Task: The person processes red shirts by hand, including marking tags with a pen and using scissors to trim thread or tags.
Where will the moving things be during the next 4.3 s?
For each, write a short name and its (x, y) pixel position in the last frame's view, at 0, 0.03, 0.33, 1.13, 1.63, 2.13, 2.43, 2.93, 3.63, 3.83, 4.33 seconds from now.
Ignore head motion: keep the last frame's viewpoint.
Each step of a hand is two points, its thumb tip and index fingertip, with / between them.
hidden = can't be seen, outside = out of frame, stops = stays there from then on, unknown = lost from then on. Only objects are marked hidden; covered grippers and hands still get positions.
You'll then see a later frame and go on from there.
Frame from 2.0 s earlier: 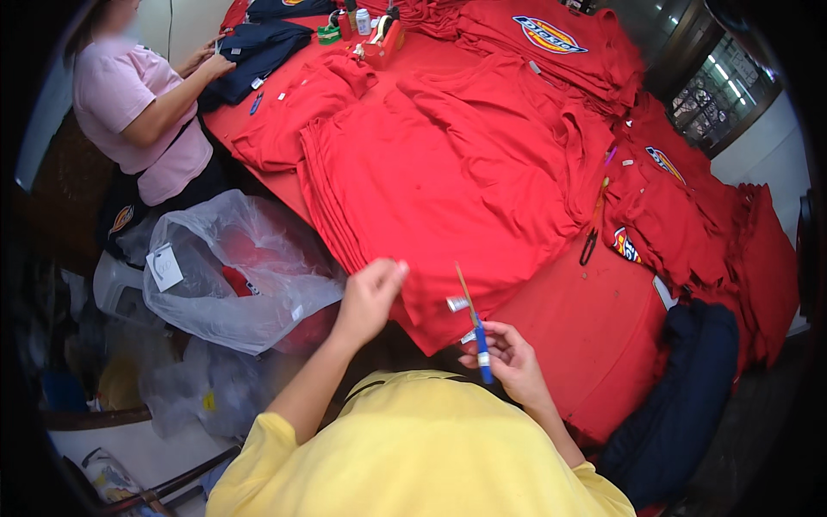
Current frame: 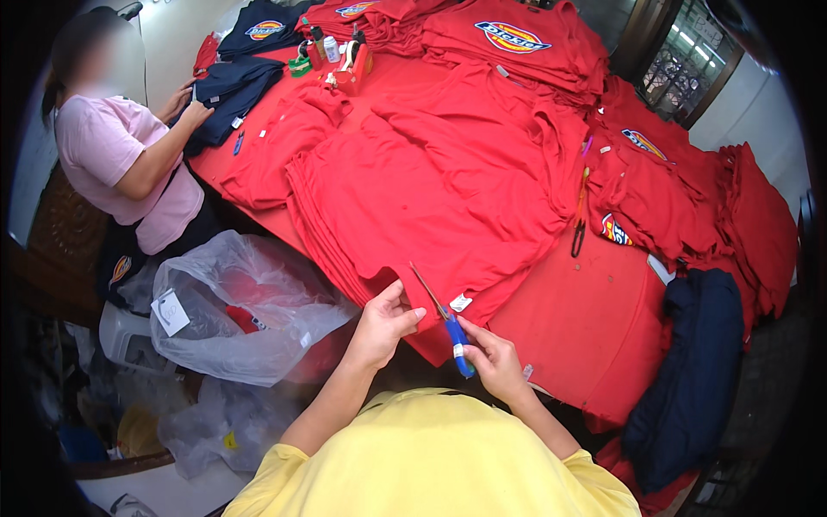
blue-handled scissors: (448, 322) (449, 320) (483, 304) (454, 346) (495, 297) (456, 323) (461, 328) (421, 333) (514, 290) (474, 304) (474, 334)
red T-shirt: (437, 200) (436, 201) (435, 202) (440, 202) (436, 204) (420, 211) (429, 205) (430, 192) (463, 173) (470, 167) (470, 167)
left hand: (422, 309)/(420, 278) (421, 310)/(420, 278) (406, 291)/(406, 262) (415, 298)/(411, 256) (422, 305)/(424, 279) (410, 294)/(422, 289) (355, 221)/(369, 217) (271, 146)/(275, 146) (375, 268)/(351, 278) (381, 296)/(366, 306) (346, 230)/(359, 236)
right hand: (464, 347)/(462, 318) (466, 346)/(462, 319) (499, 331)/(481, 310) (490, 358)/(457, 360) (490, 336)/(490, 301) (464, 353)/(461, 318) (472, 357)/(467, 324) (447, 352)/(431, 321) (509, 306)/(520, 278) (474, 331)/(479, 299) (486, 355)/(478, 323)

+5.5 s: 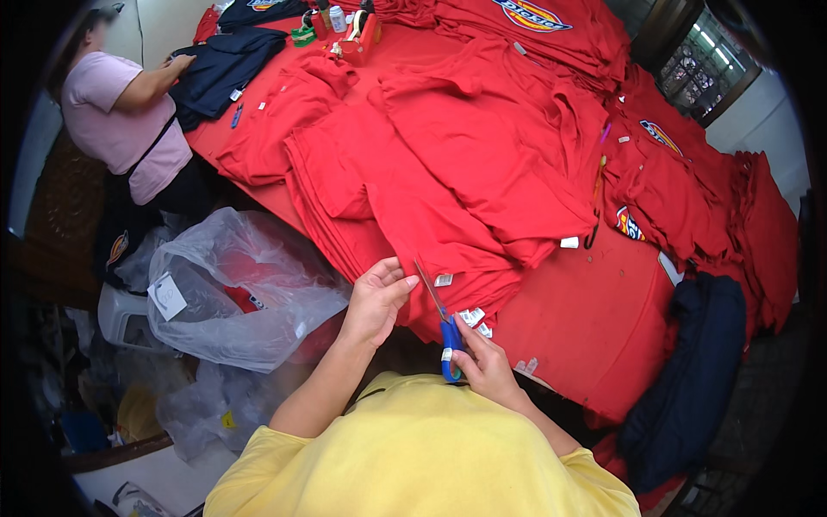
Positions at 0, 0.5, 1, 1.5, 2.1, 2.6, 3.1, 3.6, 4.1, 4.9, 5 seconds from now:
blue-handled scissors: (447, 323) (444, 323) (443, 314) (442, 309) (461, 305) (456, 309) (438, 232) (365, 191) (362, 188) (367, 178) (367, 180)
red T-shirt: (413, 200) (413, 202) (414, 204) (409, 207) (405, 215) (403, 217) (394, 208) (393, 178) (389, 174) (385, 162) (387, 165)
left hand: (412, 279)/(410, 257) (412, 283)/(413, 256) (418, 298)/(415, 258) (418, 298)/(415, 259) (373, 240)/(382, 232) (306, 152)/(317, 148) (317, 143)/(320, 138) (323, 157)/(327, 146) (327, 163)/(328, 145) (337, 160)/(336, 137) (328, 151)/(326, 130)
right hand: (453, 353)/(457, 315) (452, 354)/(459, 316) (455, 346)/(455, 311) (455, 343)/(451, 308) (462, 342)/(468, 304) (467, 343)/(463, 306) (442, 268)/(445, 229) (375, 221)/(379, 184) (373, 217)/(376, 181) (379, 204)/(378, 176) (378, 207)/(378, 177)

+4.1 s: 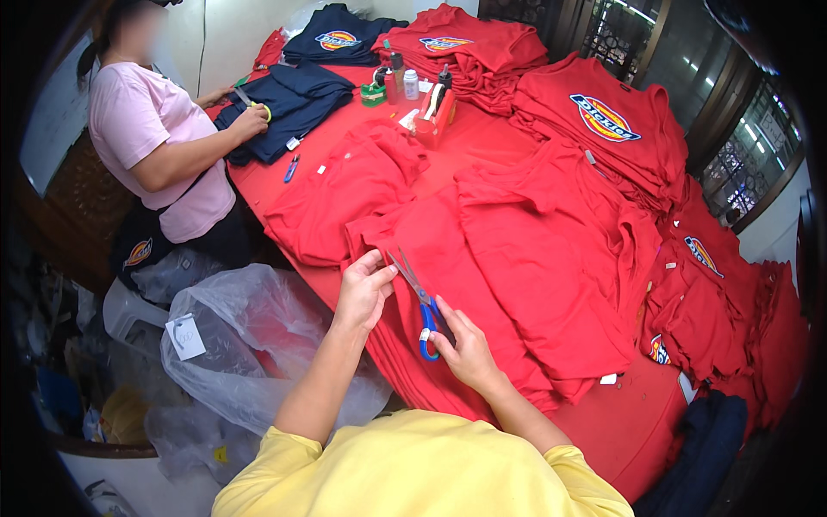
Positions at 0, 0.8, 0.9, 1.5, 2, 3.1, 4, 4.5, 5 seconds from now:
blue-handled scissors: (426, 304) (434, 295) (433, 297) (432, 300) (435, 296) (438, 315) (631, 303) (557, 414) (515, 415)
red T-shirt: (450, 284) (450, 275) (451, 277) (449, 276) (453, 273) (450, 276) (502, 282) (558, 291) (558, 291)
red T-shirt: hidden hidden hidden hidden hidden hidden (448, 380) (454, 340) (461, 340)
left hand: (393, 268)/(396, 247) (408, 273)/(409, 244) (400, 261)/(400, 234) (397, 264)/(398, 238) (408, 272)/(410, 242) (394, 262)/(395, 244) (369, 310)/(358, 299) (429, 388)/(408, 396) (448, 372)/(451, 367)
right hand: (433, 336)/(442, 299) (443, 326)/(445, 294) (441, 329)/(446, 296) (443, 331)/(446, 296) (446, 325)/(448, 290) (450, 351)/(449, 316) (625, 320)/(628, 310) (549, 429)/(564, 404) (507, 437)/(518, 411)

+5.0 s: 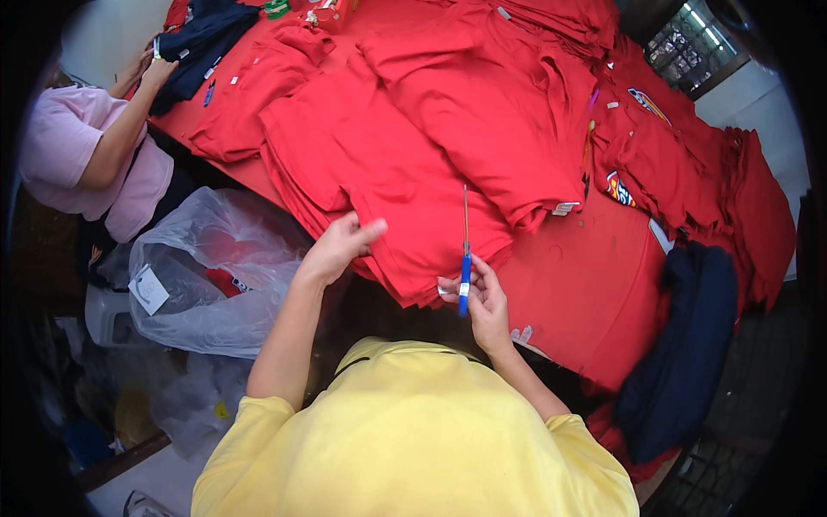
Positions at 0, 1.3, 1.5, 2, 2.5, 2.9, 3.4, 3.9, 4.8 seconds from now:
blue-handled scissors: (465, 258) (441, 285) (443, 283) (442, 287) (444, 285) (466, 252) (455, 263) (419, 253) (396, 241)
red T-shirt: (388, 187) (403, 170) (403, 170) (401, 173) (399, 173) (381, 178) (379, 183) (370, 176) (368, 170)
left hand: (378, 220)/(384, 218) (402, 243)/(403, 218) (405, 242)/(405, 217) (400, 240)/(405, 224) (407, 245)/(410, 223) (445, 307)/(452, 279) (329, 197)/(352, 190) (361, 236)/(365, 222) (373, 240)/(367, 201)
right hand: (464, 286)/(468, 254) (446, 322)/(459, 280) (448, 319)/(460, 278) (449, 323)/(460, 281) (453, 319)/(455, 281) (457, 297)/(475, 252) (463, 304)/(465, 262) (430, 286)/(432, 243) (416, 276)/(412, 238)

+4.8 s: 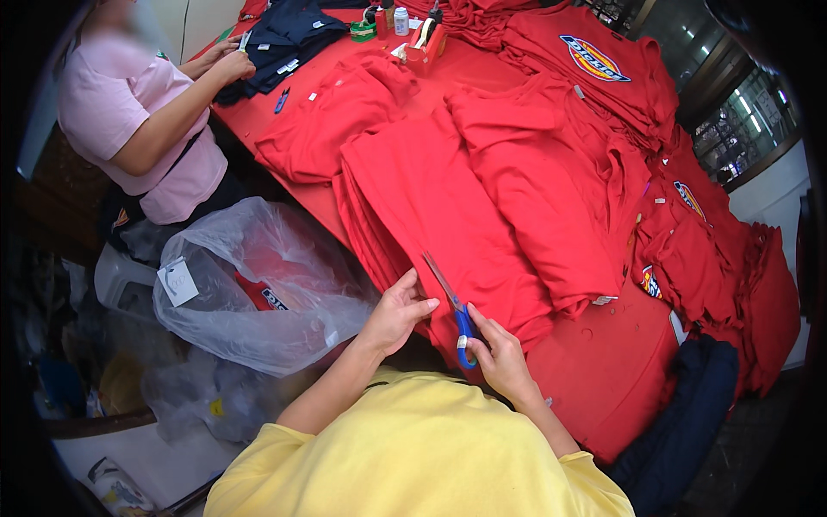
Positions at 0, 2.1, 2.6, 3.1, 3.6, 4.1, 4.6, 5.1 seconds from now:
blue-handled scissors: (459, 309) (557, 242) (571, 256) (573, 253) stops
red T-shirt: (442, 233) (461, 210) (465, 210) (441, 187) (403, 189) (402, 185) (410, 192) (437, 189)
small piece of masking tape: hidden hidden hidden hidden hidden (419, 56) (423, 124) (493, 236)
left hand: (437, 303)/(436, 263) (462, 230)/(487, 231) (472, 236)/(472, 224) (456, 233)/(458, 219) (429, 253)/(435, 242) (437, 249)/(443, 236) (419, 230)/(434, 224) (437, 241)/(463, 242)
right hand: (469, 342)/(472, 307) (536, 276)/(558, 242) (577, 273)/(579, 257) (474, 121)/(466, 125) (414, 51)/(421, 56) (425, 56)/(435, 56) (432, 139)/(433, 129) (489, 252)/(494, 248)

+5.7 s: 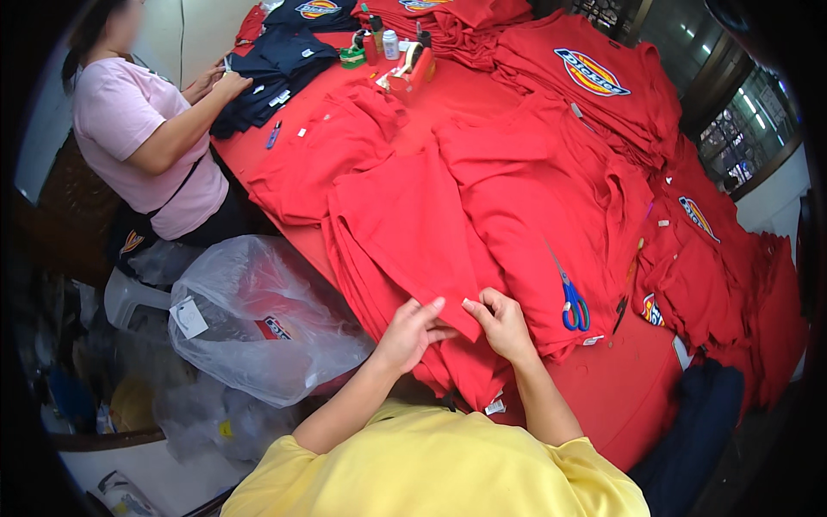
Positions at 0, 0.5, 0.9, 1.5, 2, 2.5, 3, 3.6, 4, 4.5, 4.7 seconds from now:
blue-handled scissors: (569, 288) (562, 275) (565, 273) (505, 306) (500, 198) (654, 130) (690, 104) (554, 183) (511, 336) (416, 195) (598, 30)
red T-shirt: (540, 217) (540, 217) (540, 217) (540, 217) (542, 207) (601, 159) (606, 147) (552, 199) stops
red T-shirt: (413, 246) (422, 238) (424, 237) (424, 237) (419, 236) (440, 236) (402, 290) (413, 303) (417, 311) (377, 321) (233, 193)
small piece of masking tape: (468, 304) (491, 308) (491, 308) (491, 308) (491, 308) (491, 308) hidden hidden hidden hidden hidden
left hand: (436, 299)/(451, 296) (356, 212)/(362, 210) (366, 219)/(369, 209) (374, 228)/(370, 212) (384, 232)/(381, 227) (328, 272)/(331, 258) (136, 386)/(141, 366) (144, 399)/(145, 379) (140, 412)/(146, 404) (92, 348)/(102, 337) unknown
right hand: (468, 303)/(486, 315) (551, 275)/(562, 260) (563, 280)/(569, 265) (497, 307)/(503, 293) (478, 196)/(504, 172) (628, 105)/(625, 105) (670, 71)/(672, 71) (529, 152)/(527, 159) (508, 339)/(516, 333) (415, 190)/(410, 186) outside

